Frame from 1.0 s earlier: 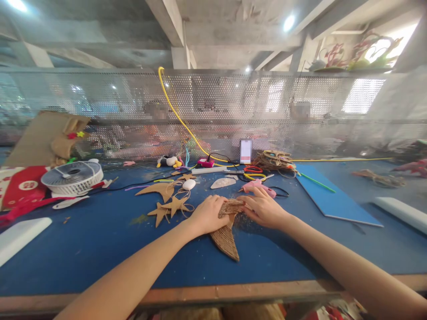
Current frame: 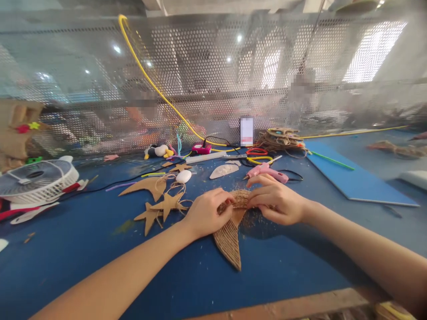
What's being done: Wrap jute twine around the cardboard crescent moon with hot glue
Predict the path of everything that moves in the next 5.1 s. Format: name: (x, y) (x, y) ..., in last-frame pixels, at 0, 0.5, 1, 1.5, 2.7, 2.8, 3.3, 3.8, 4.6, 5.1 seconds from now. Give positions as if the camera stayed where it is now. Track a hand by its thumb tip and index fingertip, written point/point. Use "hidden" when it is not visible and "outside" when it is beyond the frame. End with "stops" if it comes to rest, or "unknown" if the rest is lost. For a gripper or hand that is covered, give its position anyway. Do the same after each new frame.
right hand: (261, 207)/(250, 212) (256, 208)/(248, 211) (256, 206)/(248, 211) (255, 204)/(246, 209) (255, 206)/(248, 210) (256, 206)/(249, 211) (255, 207)/(244, 209) (263, 181)/(258, 184) (266, 172)/(275, 176) (260, 178)/(263, 173)

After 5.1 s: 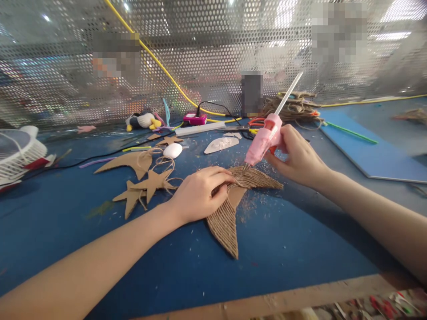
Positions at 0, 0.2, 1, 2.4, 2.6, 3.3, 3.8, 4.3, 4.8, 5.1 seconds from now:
pink hot glue gun: (266, 139) (261, 148) (257, 154) (259, 156) (260, 156) (273, 134) (271, 146) (283, 141) stops
left hand: (224, 186)/(236, 183) (224, 186)/(236, 183) (224, 186)/(237, 182) (224, 186)/(235, 184) (224, 186)/(236, 184) (227, 190)/(223, 174) (226, 195)/(227, 172) (226, 190)/(230, 185) (220, 189)/(227, 180) (218, 185)/(228, 175)
right hand: (265, 152)/(270, 146) (264, 156)/(268, 150) (263, 157)/(261, 152) (269, 152)/(264, 149) (270, 152)/(263, 148) (277, 145)/(282, 126) (270, 149)/(262, 148) (255, 179)/(241, 181) (251, 203)/(236, 175) (247, 197)/(236, 176)

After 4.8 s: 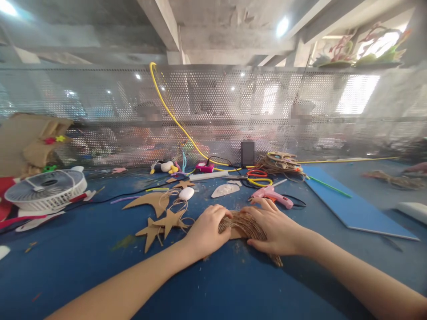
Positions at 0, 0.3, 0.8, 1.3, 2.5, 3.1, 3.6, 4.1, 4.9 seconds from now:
right hand: (252, 244)/(239, 217) (248, 238)/(240, 218) (252, 222)/(248, 224) (254, 226)/(250, 230) (253, 228)/(248, 233) (253, 223)/(247, 225) (256, 230)/(249, 235) (255, 229)/(249, 233) (251, 229)/(248, 232)

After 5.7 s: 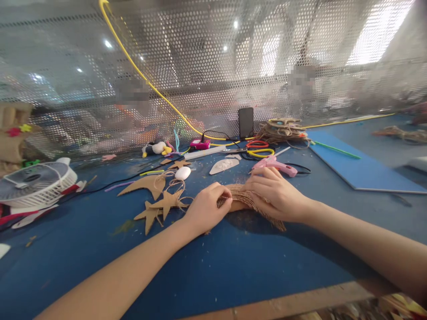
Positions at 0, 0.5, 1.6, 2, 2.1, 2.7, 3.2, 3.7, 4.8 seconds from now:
pink hot glue gun: (272, 164) (272, 164) (268, 164) (268, 153) (270, 151) (261, 154) (253, 168) (250, 173) (249, 174)
left hand: (229, 199)/(231, 201) (227, 202)/(229, 190) (230, 205)/(228, 189) (230, 205)/(230, 190) (231, 208)/(233, 191) (226, 200)/(225, 199) (227, 195)/(228, 198) stops
right hand: (252, 196)/(246, 196) (255, 182)/(257, 185) (271, 170)/(277, 171) (272, 160)/(284, 164) (272, 158)/(283, 162) (262, 168)/(273, 167) (259, 175)/(264, 172) (255, 179)/(257, 173) (260, 174)/(256, 172)

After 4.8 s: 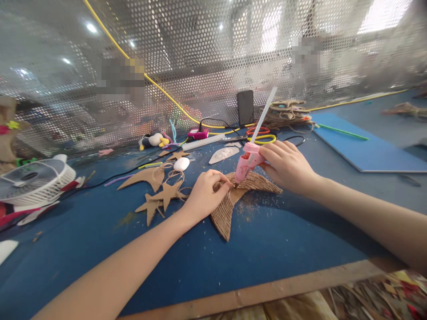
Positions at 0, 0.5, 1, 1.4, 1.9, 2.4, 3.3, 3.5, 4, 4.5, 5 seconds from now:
twine-covered cardboard crescent moon: (235, 188) (235, 188) (235, 185) (241, 191) (243, 191) (241, 192) (240, 186) stops
pink hot glue gun: (250, 161) (250, 163) (257, 158) (269, 147) (271, 152) stops
left hand: (227, 184)/(229, 187) (228, 183)/(229, 187) (228, 195)/(230, 183) (233, 200)/(238, 182) (231, 196)/(234, 187) (231, 192)/(231, 192) stops
right hand: (261, 160)/(257, 158) (262, 161)/(252, 156) (264, 159)/(258, 144) (272, 151)/(277, 136) (256, 187)/(243, 168) (253, 206)/(239, 172) (256, 186)/(249, 189) (257, 188)/(250, 193) (256, 190)/(250, 195) stops

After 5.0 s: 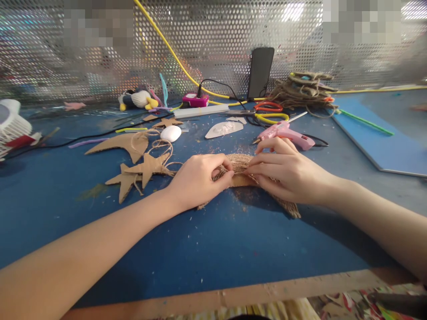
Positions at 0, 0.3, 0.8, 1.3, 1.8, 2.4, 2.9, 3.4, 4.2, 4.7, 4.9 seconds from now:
twine-covered cardboard crescent moon: (240, 169) (240, 169) (241, 171) (243, 175) (243, 178) stops
left hand: (229, 174)/(228, 175) (228, 172)/(228, 174) (230, 178)/(230, 177) (232, 182)/(235, 178) (231, 183)/(237, 183) (233, 183)/(236, 186) (235, 183)/(234, 187) stops
right hand: (258, 177)/(249, 181) (251, 186)/(241, 163) (250, 187)/(241, 155) (250, 190)/(241, 154) (260, 177)/(247, 178) (260, 181)/(249, 184) stops

